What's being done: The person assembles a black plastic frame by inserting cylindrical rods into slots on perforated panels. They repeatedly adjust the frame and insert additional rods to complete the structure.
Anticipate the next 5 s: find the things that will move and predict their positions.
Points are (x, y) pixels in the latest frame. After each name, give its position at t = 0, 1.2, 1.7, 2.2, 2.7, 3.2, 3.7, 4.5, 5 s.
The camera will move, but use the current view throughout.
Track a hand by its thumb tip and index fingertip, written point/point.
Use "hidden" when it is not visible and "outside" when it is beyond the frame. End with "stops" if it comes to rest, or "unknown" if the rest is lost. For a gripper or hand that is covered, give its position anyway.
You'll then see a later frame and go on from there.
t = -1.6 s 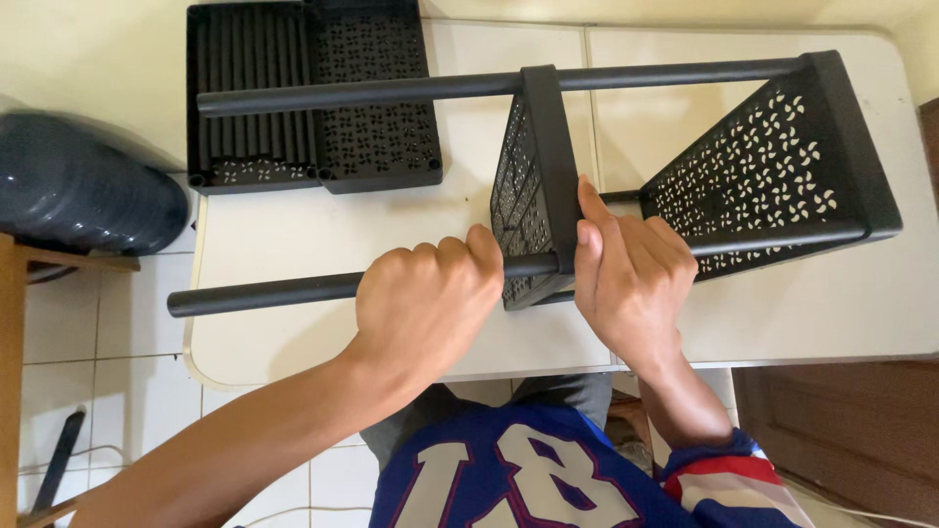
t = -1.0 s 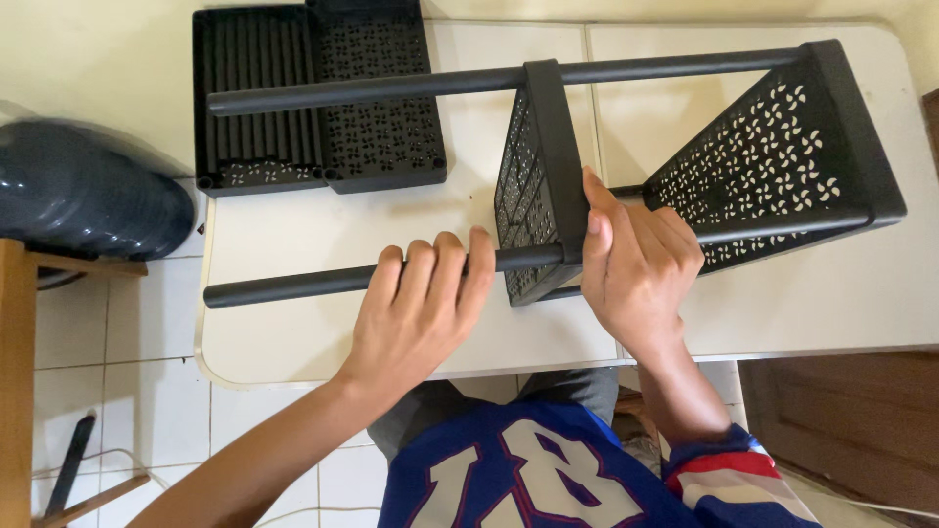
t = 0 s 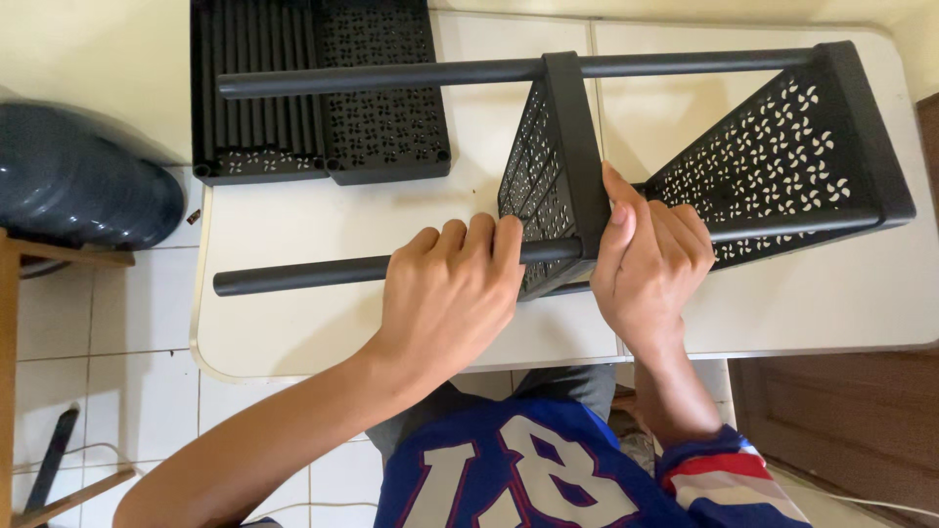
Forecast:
left hand: (484, 261)/(489, 248) (542, 265)/(506, 249) (502, 202)/(481, 252) (485, 223)/(482, 261) (485, 242)/(492, 232) (498, 207)/(493, 265) (501, 260)/(507, 245) (499, 223)/(501, 265) (506, 258)/(517, 230)

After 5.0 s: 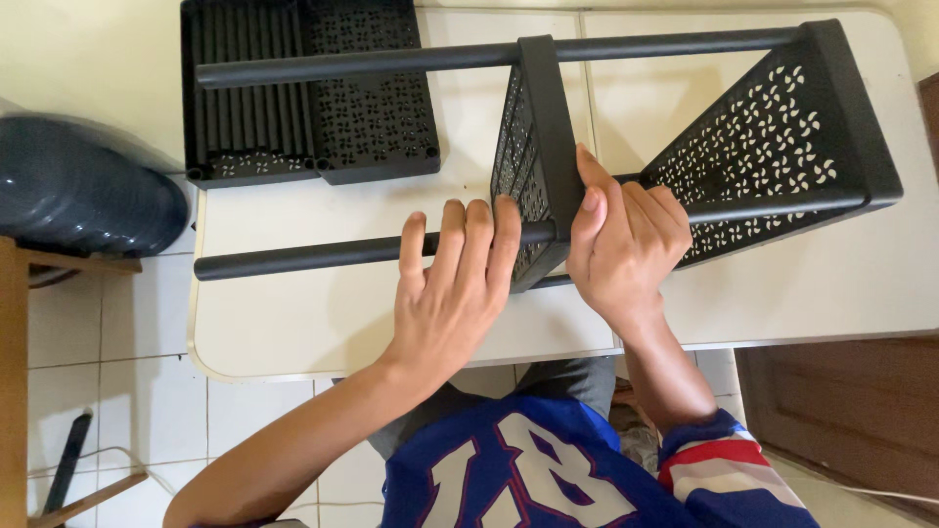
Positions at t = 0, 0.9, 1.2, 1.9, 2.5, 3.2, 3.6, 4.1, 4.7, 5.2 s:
left hand: (485, 240)/(494, 211) (489, 234)/(488, 246) (484, 235)/(490, 225) (471, 180)/(473, 246) (491, 244)/(487, 231) (473, 181)/(468, 246) (475, 243)/(472, 250) (479, 218)/(478, 212) (480, 209)/(478, 247) (488, 246)/(493, 206)

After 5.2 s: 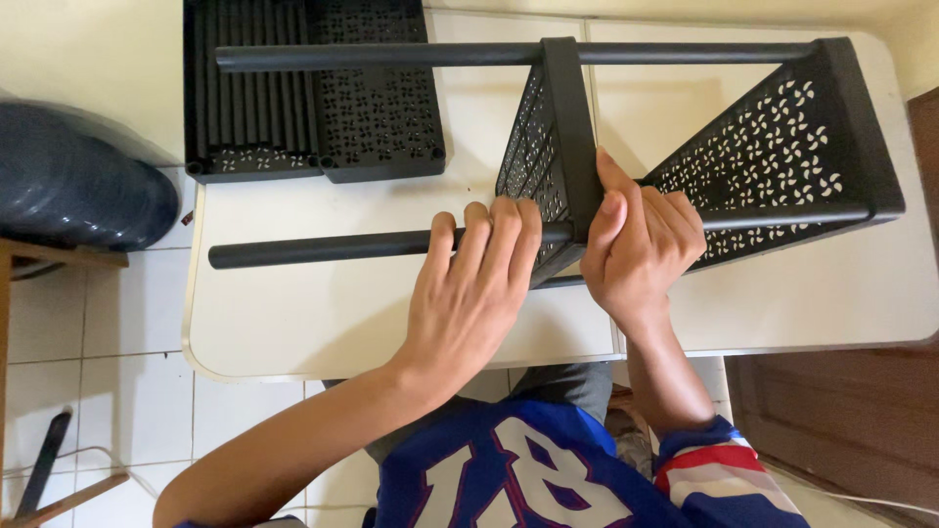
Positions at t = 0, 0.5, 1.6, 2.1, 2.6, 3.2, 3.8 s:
left hand: (505, 244)/(512, 204) (525, 177)/(507, 235) (499, 186)/(487, 234) (492, 231)/(489, 244) (510, 216)/(512, 216) (512, 187)/(506, 235) (490, 194)/(483, 215)

